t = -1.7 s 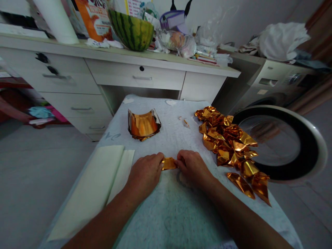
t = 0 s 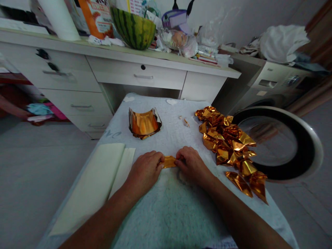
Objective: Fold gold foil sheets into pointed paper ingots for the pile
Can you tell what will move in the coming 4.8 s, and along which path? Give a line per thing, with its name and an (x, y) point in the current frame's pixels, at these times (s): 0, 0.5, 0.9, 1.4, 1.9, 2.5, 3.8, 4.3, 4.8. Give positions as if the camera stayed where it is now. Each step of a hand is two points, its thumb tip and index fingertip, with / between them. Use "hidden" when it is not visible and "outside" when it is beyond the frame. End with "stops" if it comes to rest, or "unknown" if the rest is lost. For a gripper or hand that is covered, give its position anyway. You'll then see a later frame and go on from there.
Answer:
left hand: (161, 164)/(163, 165) (156, 163)/(160, 161) (157, 162)/(157, 165) (161, 163)/(157, 161) (156, 166)/(162, 163) (156, 167)/(163, 163) (160, 167)/(162, 164) (162, 161)/(165, 161) (160, 160)/(164, 157)
right hand: (177, 161)/(177, 162) (174, 160)/(172, 164) (170, 163)/(172, 162) (167, 162)/(172, 161) (166, 163)/(171, 161) (174, 164)/(178, 157) (177, 164)/(176, 162) (178, 162)/(175, 162) (176, 162)/(173, 161)

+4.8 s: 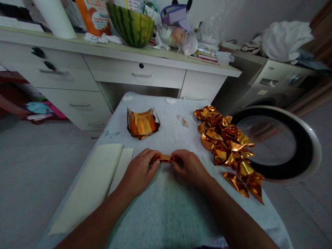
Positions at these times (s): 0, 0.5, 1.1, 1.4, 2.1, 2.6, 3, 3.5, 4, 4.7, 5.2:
right hand: (174, 162)/(170, 162) (172, 159)/(171, 161) (173, 157)/(170, 160) (172, 158)/(169, 161) (172, 157)/(169, 160) (170, 160)/(167, 160) (171, 157)/(168, 159) (173, 157)/(169, 156) (171, 158)/(169, 155) (169, 161)/(165, 161) (170, 159)/(167, 159)

